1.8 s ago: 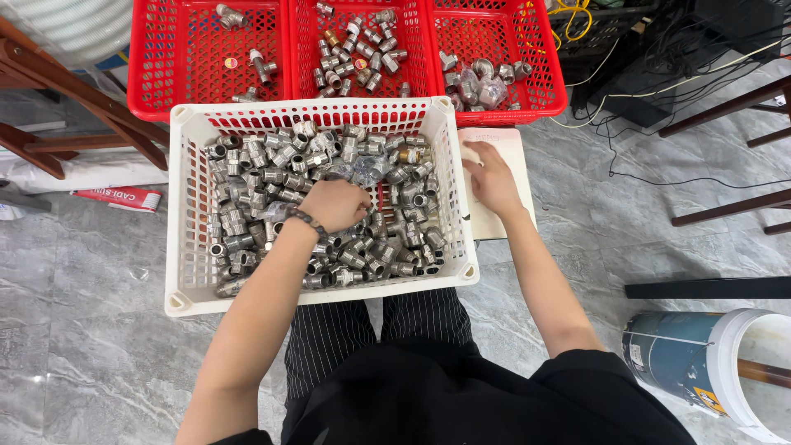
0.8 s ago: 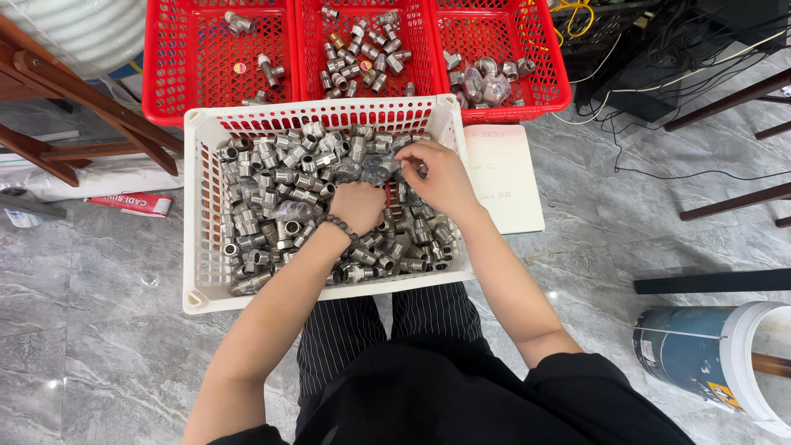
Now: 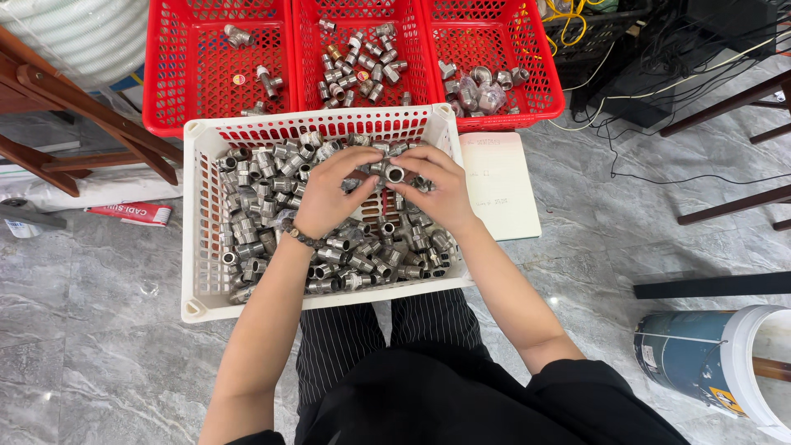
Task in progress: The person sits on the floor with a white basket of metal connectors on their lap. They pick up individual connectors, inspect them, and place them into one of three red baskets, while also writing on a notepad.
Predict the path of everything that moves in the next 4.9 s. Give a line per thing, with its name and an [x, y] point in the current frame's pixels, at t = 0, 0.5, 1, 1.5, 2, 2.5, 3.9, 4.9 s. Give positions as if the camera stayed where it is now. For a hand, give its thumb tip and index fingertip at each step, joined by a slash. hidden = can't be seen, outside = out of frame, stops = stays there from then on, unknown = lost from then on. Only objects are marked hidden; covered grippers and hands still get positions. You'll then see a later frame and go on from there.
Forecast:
silver metal tee connector: [389, 172] [386, 166] [386, 178] [391, 162] [385, 119] [274, 93] [282, 96] [282, 96]
clear and black pen: hidden hidden hidden hidden hidden hidden [470, 217] [542, 189]
left hand: [375, 177]/[382, 156] [379, 179]/[378, 155] [384, 187]/[385, 168] [382, 176]/[381, 162] [368, 155]/[373, 177] [398, 198]/[389, 202] [389, 199]/[386, 205] [389, 201]/[386, 207]
right hand: [390, 182]/[392, 161] [398, 175]/[400, 156] [389, 183]/[382, 160] [410, 162]/[413, 149] [402, 118]/[405, 112] [280, 102]/[282, 90] [459, 195]/[460, 184] [531, 167]/[522, 168]

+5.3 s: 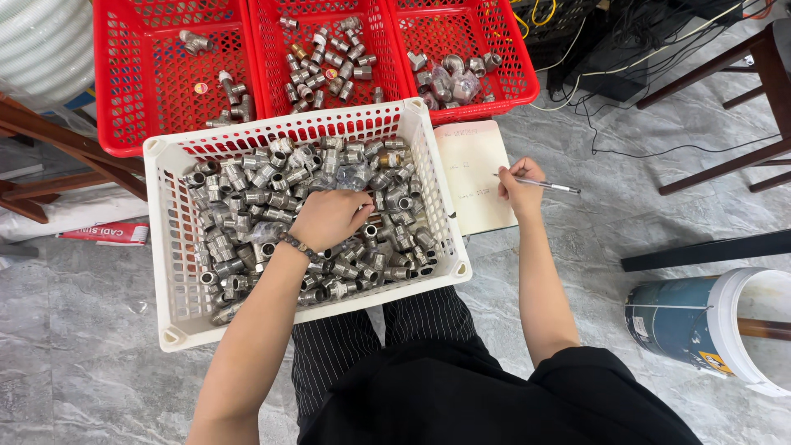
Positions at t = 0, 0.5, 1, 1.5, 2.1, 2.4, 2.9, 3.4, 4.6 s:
silver metal tee connector: hidden hidden hidden hidden hidden hidden hidden [371, 225] [393, 214]
clear and black pen: [538, 183] [531, 197] [516, 174] [510, 171] [510, 173] [507, 170] [510, 174] [459, 209] hidden
left hand: [370, 205]/[368, 211] [369, 206]/[368, 210] [369, 206]/[367, 210] [369, 206]/[368, 208] [369, 205]/[369, 208] [369, 205]/[368, 208] [367, 204]/[365, 206] [373, 231]/[381, 222] [385, 223]/[394, 185]
right hand: [495, 168]/[504, 175] [489, 184]/[497, 191] [475, 157]/[485, 163] [472, 155]/[481, 160] [475, 156]/[481, 165] [472, 158]/[479, 165] [479, 156]/[484, 164] [456, 174]/[443, 170] [384, 222]/[390, 199]

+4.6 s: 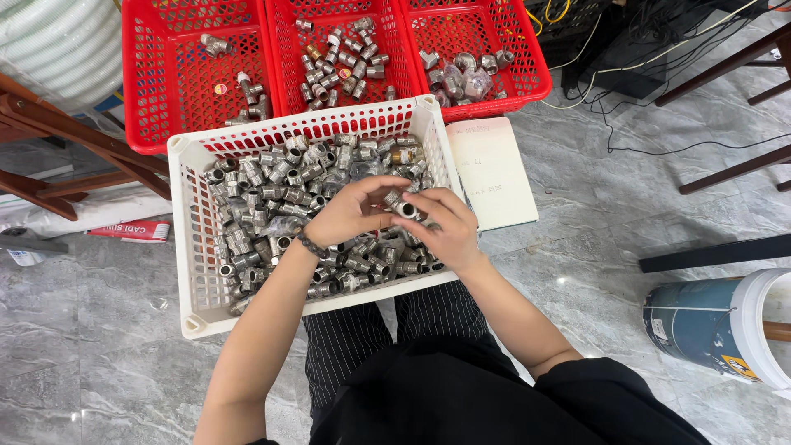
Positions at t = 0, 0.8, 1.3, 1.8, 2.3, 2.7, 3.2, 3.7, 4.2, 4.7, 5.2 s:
silver metal tee connector: [405, 208] [408, 211] [307, 128] [264, 120] [235, 115] stops
clear and black pen: hidden hidden [465, 205] [464, 206] [538, 155] [531, 164] [518, 171] [521, 170] [475, 209] [463, 217] [463, 217]
left hand: [398, 217]/[407, 180] [409, 213]/[411, 196] [302, 141]/[294, 132] [229, 114]/[231, 110] [358, 189]/[368, 183] [338, 180]/[344, 175] [336, 179]/[343, 176] [337, 176]/[344, 173] [356, 219]/[355, 221] [367, 227]/[360, 230] [350, 209]/[352, 217]
right hand: [397, 216]/[403, 193] [413, 207]/[403, 181] [467, 181]/[465, 166] [465, 204]/[465, 190] [536, 162]/[544, 133] [518, 147]/[512, 142] [490, 154]/[494, 164] [496, 151]/[496, 162] [466, 175]/[454, 173] [482, 124]/[464, 119] [401, 105]/[381, 106]

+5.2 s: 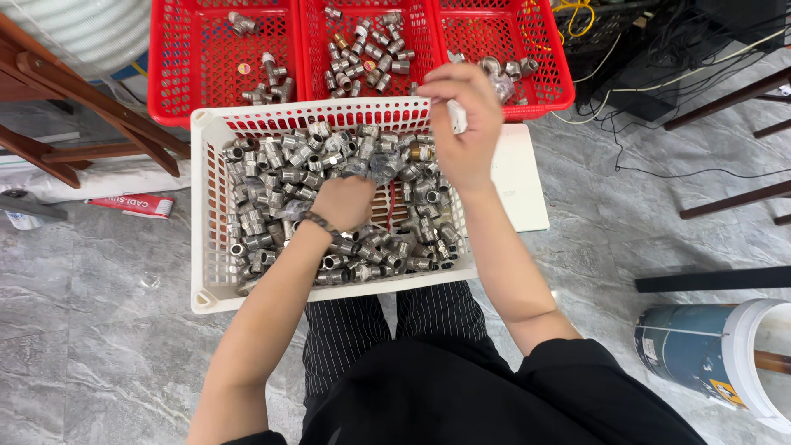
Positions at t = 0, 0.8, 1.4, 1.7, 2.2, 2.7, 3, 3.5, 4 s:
long silver metal tee connector: hidden [361, 142] [365, 160] [357, 139] [356, 163] [365, 139] [367, 148] [284, 96] hidden
clear and black pen: [484, 218] [484, 218] [484, 218] [484, 218] [484, 218] [484, 218] [484, 218] [484, 218] [470, 206]
left hand: [363, 201]/[365, 209] [341, 154]/[342, 130] [359, 164]/[370, 139] [337, 149]/[335, 124] [365, 172]/[349, 151] [339, 153]/[335, 131] [339, 152]/[347, 166] [267, 100]/[265, 103] [247, 81]/[237, 71]
right hand: [437, 100]/[419, 99] [370, 162]/[373, 122] [357, 173]/[362, 147] [377, 150]/[377, 126] [362, 158]/[341, 137] [388, 147]/[391, 131] [390, 137]/[398, 163] [456, 145]/[456, 145] [465, 192]/[470, 185]

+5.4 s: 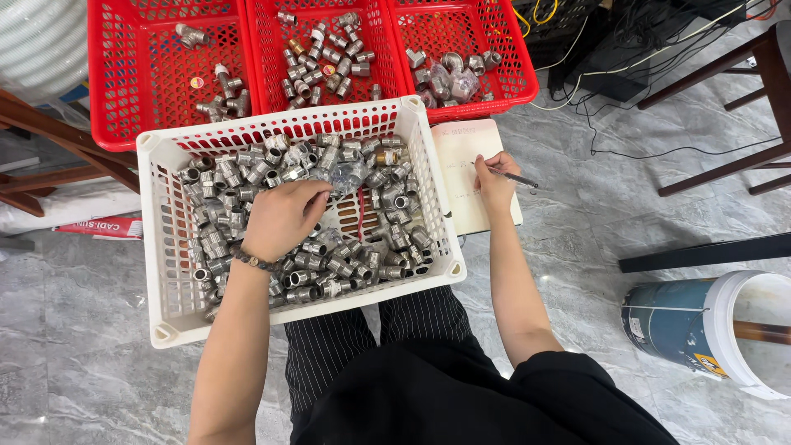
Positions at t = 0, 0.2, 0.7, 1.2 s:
clear and black pen: [507, 176] [507, 174] [492, 180] [452, 210]
left hand: [327, 194]/[333, 191] [328, 194]/[333, 191] [327, 195]/[331, 191] [353, 250]/[358, 244]
right hand: [475, 158]/[481, 166] [473, 158]/[479, 165] [467, 160]/[473, 160] [455, 165]/[440, 160]

